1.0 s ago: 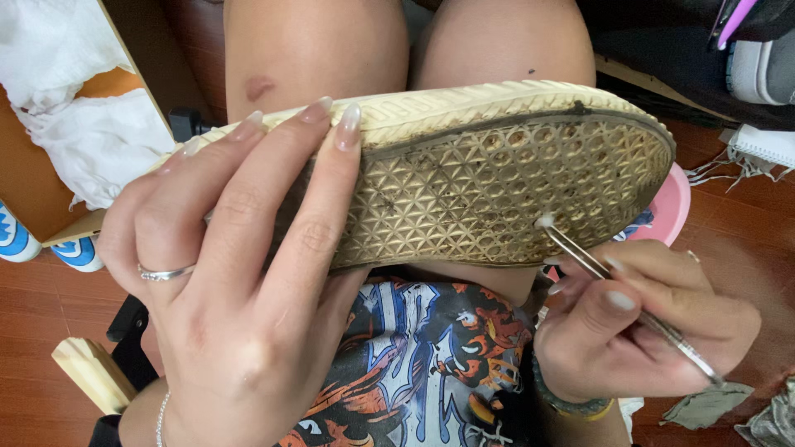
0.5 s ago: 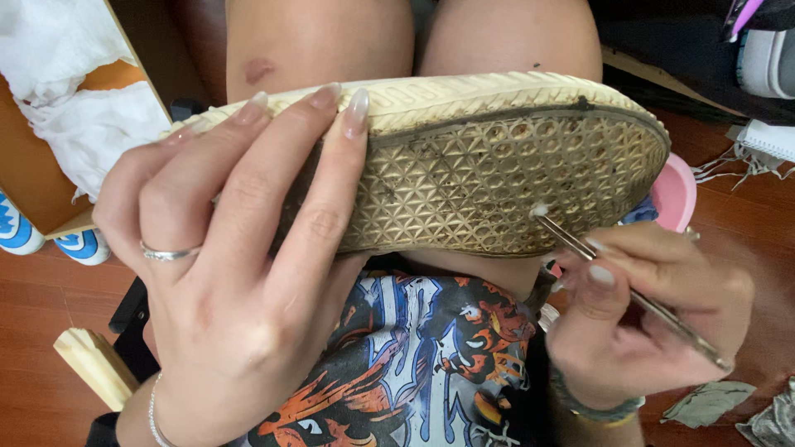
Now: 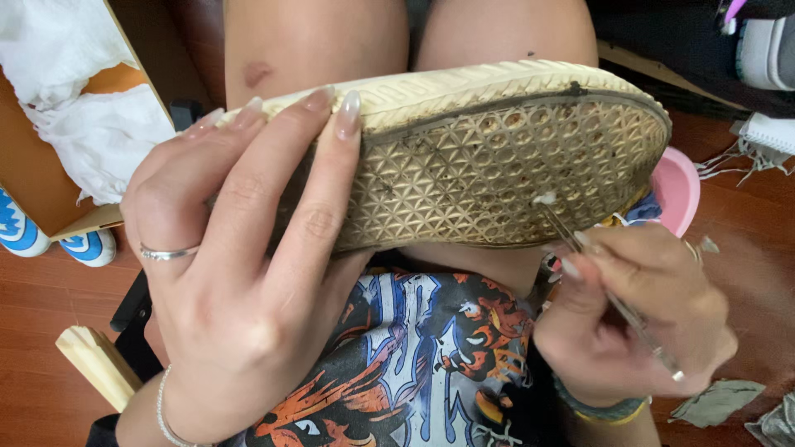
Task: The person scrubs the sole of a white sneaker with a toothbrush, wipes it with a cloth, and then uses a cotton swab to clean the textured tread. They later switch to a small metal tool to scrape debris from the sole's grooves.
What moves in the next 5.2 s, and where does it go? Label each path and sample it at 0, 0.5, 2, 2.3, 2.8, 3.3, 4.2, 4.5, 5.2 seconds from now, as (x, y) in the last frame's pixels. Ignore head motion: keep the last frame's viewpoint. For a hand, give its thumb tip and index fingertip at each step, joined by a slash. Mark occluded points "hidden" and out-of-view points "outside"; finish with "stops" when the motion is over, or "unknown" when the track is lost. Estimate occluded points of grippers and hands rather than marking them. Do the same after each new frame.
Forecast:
white sneaker with dirty sole: (416, 168) (399, 176) (388, 183) (386, 185) (384, 183) (386, 173) stops
metal tweezers: (614, 293) (630, 306) (604, 345) (622, 337) (624, 319) (626, 308) (637, 293) (653, 315) (598, 320)
small cotton wad: (545, 199) (545, 221) (544, 234) (544, 236) (530, 239) (536, 224) (538, 235) (543, 236) (539, 228)
left hand: (366, 230)/(352, 115) (359, 234)/(338, 126) (361, 259)/(330, 130) (357, 254)/(332, 131) (362, 257)/(332, 127) (372, 232)/(334, 122) (376, 245)/(347, 124) (374, 242)/(345, 123) (376, 250)/(343, 127)
right hand: (574, 245)/(598, 253) (599, 275)/(641, 278) (561, 312)/(609, 310) (579, 318)/(629, 299) (591, 300)/(616, 277) (596, 274)/(612, 261) (637, 274)/(640, 275) (637, 309)/(658, 288) (573, 280)/(578, 269)

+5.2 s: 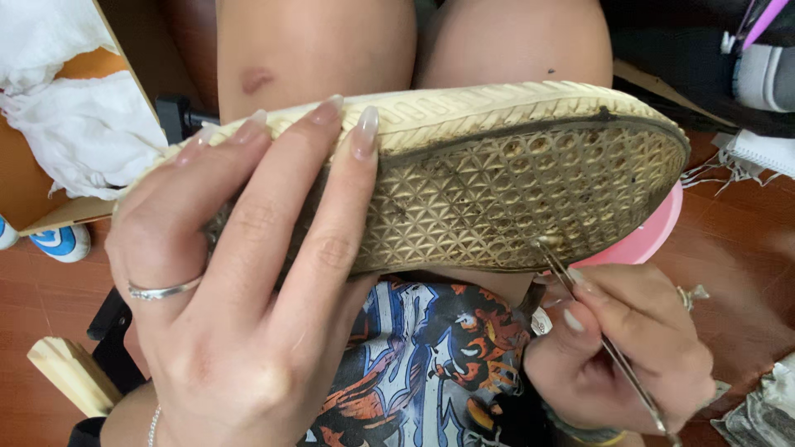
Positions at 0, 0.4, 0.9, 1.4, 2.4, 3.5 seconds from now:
white sneaker with dirty sole: (404, 186) (403, 202) (405, 202) (407, 198) (417, 201) (422, 197)
metal tweezers: (604, 338) (633, 354) (587, 354) (646, 346) (621, 348) (636, 347)
small cotton wad: (545, 241) (532, 256) (531, 254) (546, 258) (533, 256) (536, 263)
left hand: (384, 265)/(356, 136) (362, 294)/(346, 153) (367, 287)/(352, 151) (362, 285)/(351, 146) (371, 287)/(351, 151) (389, 280)/(357, 151)
right hand: (580, 296)/(583, 284) (597, 331)/(616, 298) (559, 303)/(584, 294) (608, 327)/(627, 297) (578, 319)/(599, 290) (612, 315)/(641, 309)

